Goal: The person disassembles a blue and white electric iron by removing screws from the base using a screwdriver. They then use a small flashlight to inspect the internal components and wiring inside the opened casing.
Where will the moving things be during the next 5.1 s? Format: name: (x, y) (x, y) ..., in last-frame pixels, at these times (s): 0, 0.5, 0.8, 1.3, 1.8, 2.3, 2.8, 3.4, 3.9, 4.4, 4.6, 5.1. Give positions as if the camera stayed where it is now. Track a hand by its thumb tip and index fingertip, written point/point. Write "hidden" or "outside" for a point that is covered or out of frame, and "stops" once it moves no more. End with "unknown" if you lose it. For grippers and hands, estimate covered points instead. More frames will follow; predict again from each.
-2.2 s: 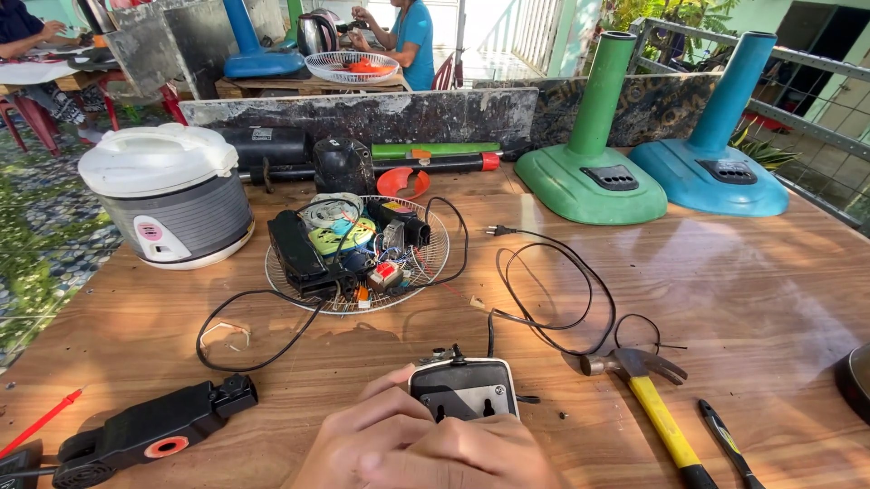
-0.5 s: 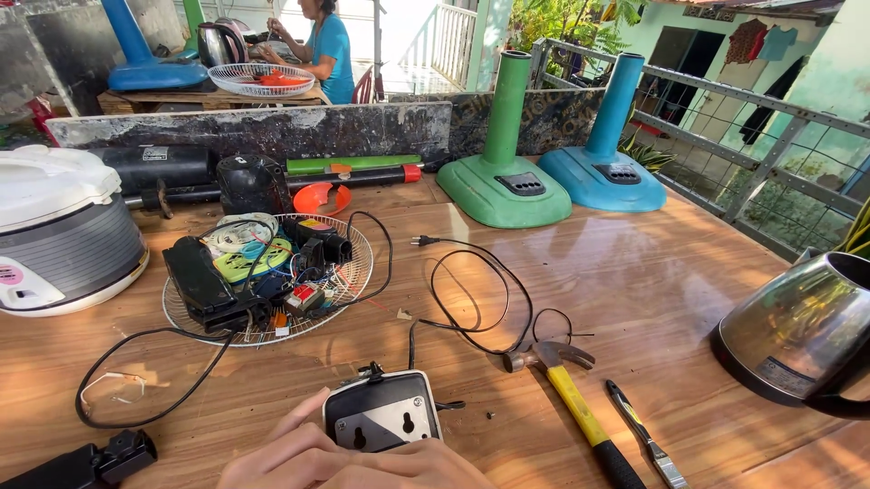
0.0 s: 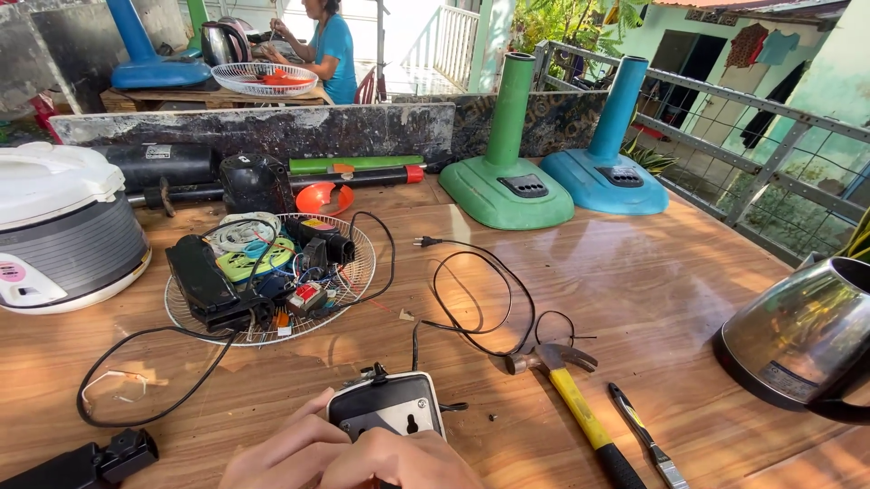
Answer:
clear-handled screwdriver with brass cap: hidden hidden hidden (382, 417) (370, 457) (390, 467) (516, 355) (530, 329) (499, 373) (495, 378) (493, 386) hidden
long silver screw: hidden hidden hidden (348, 468) (419, 436) (470, 413) (508, 395) (520, 443) stops
left hand: (348, 449)/(347, 488) (333, 438)/(346, 486) (335, 442)/(329, 488) (346, 443)/(326, 482) (336, 467)/outside (387, 472)/(360, 482) (381, 454)/(361, 454) (339, 442)/(344, 417) (375, 476)/(358, 398) stops
right hand: (348, 470)/outside (347, 485)/(325, 485) (348, 484)/(321, 472) (356, 440)/(387, 432) (341, 481)/(370, 452) (407, 482)/(393, 461) (516, 378)/(512, 383) (503, 332)/(527, 352) (489, 366)/(481, 378) (473, 381)/(490, 380) (474, 399)/(480, 374) (410, 406)/(393, 403)

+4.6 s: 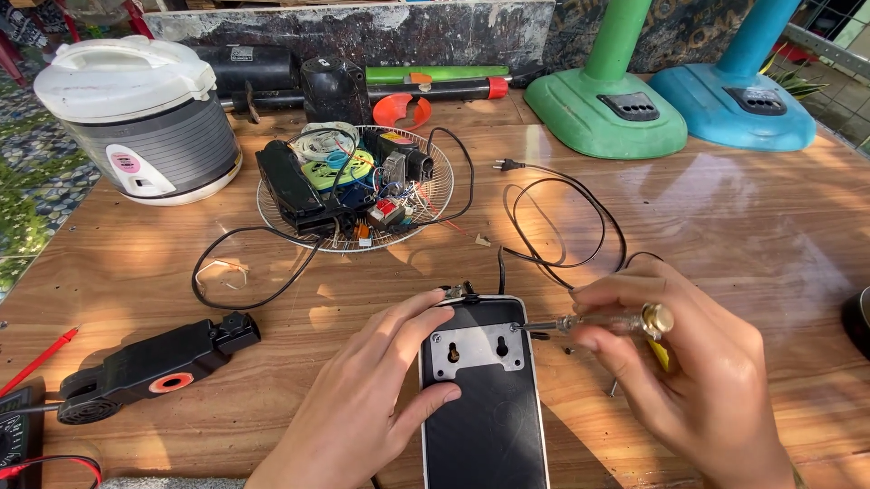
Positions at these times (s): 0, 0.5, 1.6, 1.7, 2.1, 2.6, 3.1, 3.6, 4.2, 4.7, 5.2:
clear-handled screwdriver with brass cap: (608, 322) hidden (545, 334) (511, 326) (570, 334) (592, 331) (563, 350) (591, 344) (571, 354) (558, 328) (582, 323)
left hand: (456, 390)/(447, 311) (456, 387)/(447, 313) (455, 386)/(449, 312) (454, 386)/(448, 313) (454, 383)/(450, 314) (452, 386)/(447, 316) (449, 384)/(446, 317) (464, 393)/(454, 318) (541, 353)/(551, 341) (542, 340)/(529, 330) (546, 349)/(530, 331)
right hand: (582, 332)/(592, 307) (517, 329)/(498, 323) (585, 337)/(573, 348) (590, 341)/(568, 358) (601, 353)/(606, 320) (590, 343)/(615, 292) (555, 379)/(594, 335) (584, 351)/(623, 327) (545, 372)/(576, 334) (558, 342)/(541, 310) (544, 343)/(582, 308)

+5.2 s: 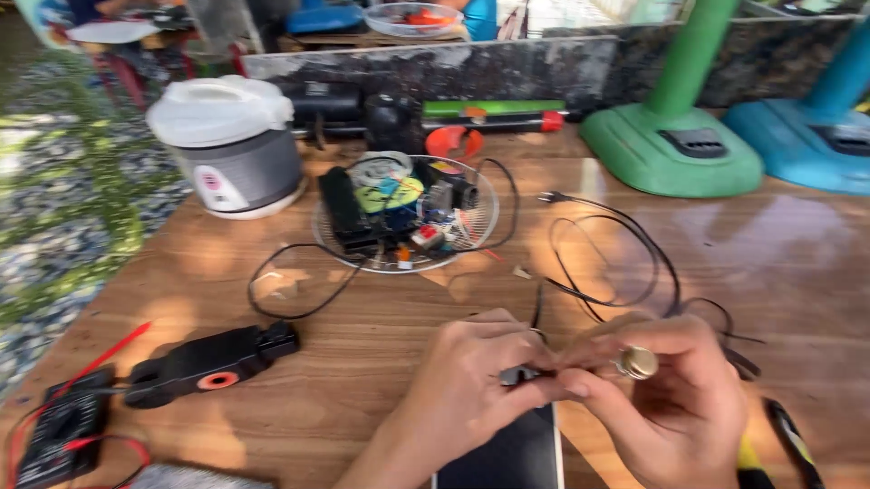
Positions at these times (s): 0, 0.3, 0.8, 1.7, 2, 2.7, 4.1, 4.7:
clear-handled screwdriver with brass cap: (614, 364) (634, 369) (615, 380) (600, 361) (612, 379) (610, 378) (595, 365) (579, 383)
left hand: (574, 386)/(559, 366) (546, 349)/(565, 346) (555, 365)/(579, 357) (553, 351)/(564, 359) (563, 355)/(567, 348) (540, 350)/(578, 346) (558, 360)/(543, 358) (561, 354)/(531, 358)
right hand: (572, 380)/(615, 348) (605, 379)/(615, 346) (556, 385)/(623, 362) (600, 379)/(579, 333) (568, 384)/(595, 355) (545, 380)/(618, 357) (589, 409)/(575, 340) (559, 393)/(571, 355)

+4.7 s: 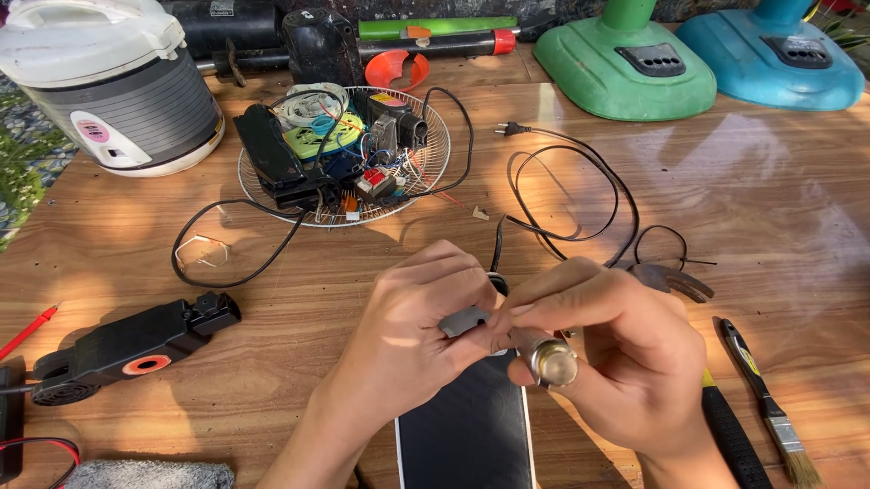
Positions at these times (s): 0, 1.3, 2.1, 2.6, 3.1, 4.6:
clear-handled screwdriver with brass cap: (540, 352) (578, 334) (556, 345) (536, 335) (580, 346) (540, 359)
left hand: (519, 316)/(486, 322) (505, 311)/(523, 305) (508, 321)/(520, 314) (506, 321)/(502, 322) (507, 323)/(515, 311) (511, 324)/(498, 317)
right hand: (518, 367)/(530, 320) (524, 329)/(531, 305) (516, 352)/(489, 276) (535, 337)/(497, 313) (510, 335)/(519, 324) (512, 341)/(494, 333)

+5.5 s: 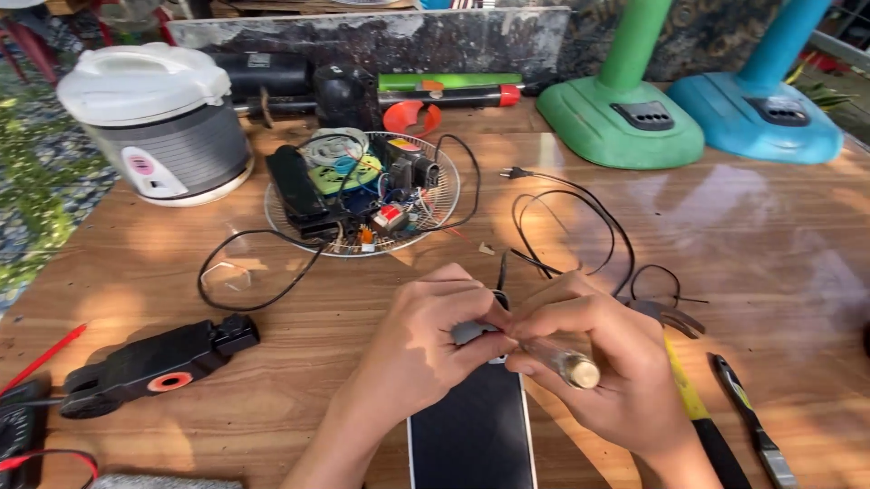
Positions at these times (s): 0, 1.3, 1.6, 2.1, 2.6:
clear-handled screwdriver with brass cap: (557, 359) (515, 281) (495, 282) (490, 264) (515, 273)
left hand: (519, 335)/(504, 331) (468, 323)/(457, 330) (459, 306)/(445, 313) (445, 297)/(429, 293) (414, 322)/(421, 309)
right hand: (512, 360)/(516, 327) (500, 295)/(510, 316) (488, 297)/(482, 307) (481, 287)/(473, 288) (499, 292)/(514, 316)

